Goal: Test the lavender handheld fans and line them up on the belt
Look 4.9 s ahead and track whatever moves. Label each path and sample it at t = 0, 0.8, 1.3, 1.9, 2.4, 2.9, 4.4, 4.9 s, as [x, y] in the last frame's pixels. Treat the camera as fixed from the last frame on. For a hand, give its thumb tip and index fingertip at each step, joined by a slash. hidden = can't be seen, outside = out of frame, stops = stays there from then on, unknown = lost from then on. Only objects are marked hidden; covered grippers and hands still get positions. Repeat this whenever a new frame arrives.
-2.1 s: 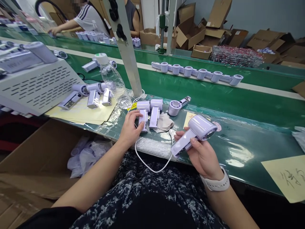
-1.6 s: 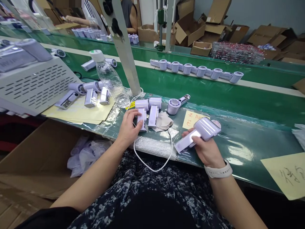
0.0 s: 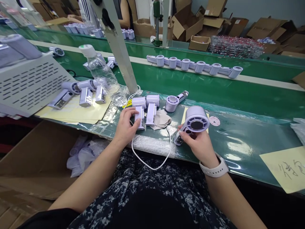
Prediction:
lavender handheld fan: [192, 124] [204, 130] [201, 125] [201, 132] [204, 124] [209, 124] [204, 126] [284, 134]
left hand: [139, 119]/[139, 114] [140, 119]/[139, 113] [139, 119]/[139, 113] [140, 119]/[139, 114] [140, 118]/[139, 114] [140, 119]/[139, 114] [262, 138]/[256, 133] unknown
right hand: [179, 130]/[183, 126] [190, 137]/[189, 131] [192, 126]/[196, 121] [191, 139]/[193, 134] [189, 134]/[190, 129] [202, 134]/[196, 127] [230, 130]/[233, 121] outside

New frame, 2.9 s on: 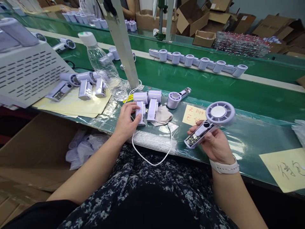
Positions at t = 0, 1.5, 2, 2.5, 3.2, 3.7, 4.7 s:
lavender handheld fan: [211, 123] [205, 124] [285, 135] [285, 135] hidden hidden hidden
lavender handheld fan: [178, 98] [178, 98] [178, 98] [179, 95] [174, 97] [181, 125] [179, 120]
lavender handheld fan: [141, 106] hidden hidden [139, 101] [124, 110] [131, 110] [132, 109]
left hand: [140, 114]/[140, 109] [262, 138]/[257, 133] unknown
right hand: [204, 132]/[197, 125] [232, 129]/[235, 121] outside [191, 105]/[193, 98] [174, 109]/[181, 109] [186, 125]/[179, 119] [180, 128]/[173, 122]

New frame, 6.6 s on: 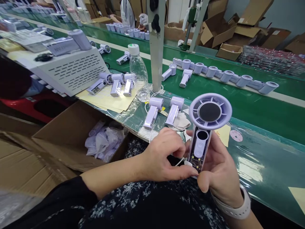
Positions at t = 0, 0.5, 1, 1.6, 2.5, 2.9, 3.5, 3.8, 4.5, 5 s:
lavender handheld fan: [205, 129] [205, 126] [209, 129] [203, 130] [213, 130] [204, 127] [185, 120] [175, 110] [168, 106] [170, 105]
lavender handheld fan: [186, 77] [186, 77] [186, 77] [186, 77] [207, 74] [180, 111] [173, 114] [153, 105] [132, 100] [136, 102]
white charging cable: [180, 162] [180, 162] [180, 162] [180, 162] [180, 162] [180, 162] [169, 168] [172, 176] [151, 162] [164, 174]
left hand: [206, 181]/[178, 161] [191, 157]/[183, 159] [136, 99]/[136, 102] [127, 111]/[125, 110] [205, 83]/[200, 80] [180, 136]/[179, 118] [159, 110]/[176, 124] [143, 101]/[168, 115] [132, 99]/[162, 116] [137, 109]/[165, 119]
right hand: [204, 185]/[196, 128] [194, 168]/[199, 123] [211, 158]/[197, 129] [195, 144]/[193, 130] [216, 126]/[205, 129] unknown

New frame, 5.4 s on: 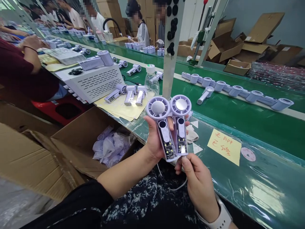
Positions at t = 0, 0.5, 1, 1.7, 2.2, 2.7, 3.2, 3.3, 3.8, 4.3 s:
lavender handheld fan: [181, 121] [178, 115] [233, 145] [221, 149] [218, 152] [218, 151] [220, 151] [221, 153] [227, 167] [221, 163]
lavender handheld fan: [163, 125] [167, 119] [188, 125] [196, 138] [190, 135] [195, 144] [196, 141] [196, 143] [195, 149] [203, 154]
white charging cable: [174, 190] [187, 191] [190, 179] stops
left hand: [149, 112]/[172, 131] [156, 117]/[176, 124] [181, 128]/[188, 129] [200, 157]/[195, 143] [194, 146]/[190, 138] [198, 154]/[194, 146] [195, 150]/[190, 144] unknown
right hand: [181, 156]/[177, 169] [205, 152]/[200, 159] [215, 154]/[216, 143] [212, 158]/[210, 152] [214, 157]/[208, 151] [215, 159]/[207, 154] [216, 154]/[211, 152] unknown

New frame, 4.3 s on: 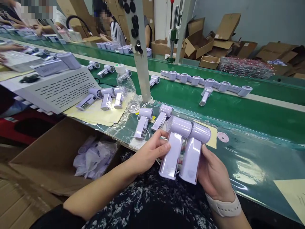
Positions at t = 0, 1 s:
lavender handheld fan: [195, 150] [202, 153]
left hand: [172, 145]/[170, 140] [177, 149]/[174, 140]
right hand: [201, 143]/[189, 142] [205, 143]/[195, 139]

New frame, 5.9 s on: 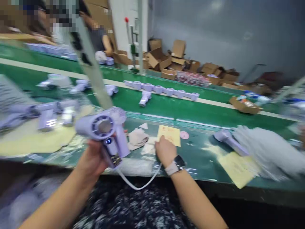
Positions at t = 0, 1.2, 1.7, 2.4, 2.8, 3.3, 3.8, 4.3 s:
lavender handheld fan: [119, 130] [120, 139] [119, 140] [114, 137] [113, 135] [113, 138] [138, 128] [160, 142]
lavender handheld fan: [102, 135] [104, 148] [100, 149] [95, 147] [97, 145] [97, 156] [120, 153] [119, 143]
white charging cable: [137, 188] hidden [125, 201] [116, 189] [123, 202] [118, 206] [135, 186] [135, 186]
left hand: [87, 134]/[114, 135] [76, 150]/[120, 148] [69, 150]/[115, 152] [67, 147]/[112, 149] [72, 150]/[114, 148] [66, 168]/[114, 157] [117, 173]/[131, 150] [127, 160]/[130, 140]

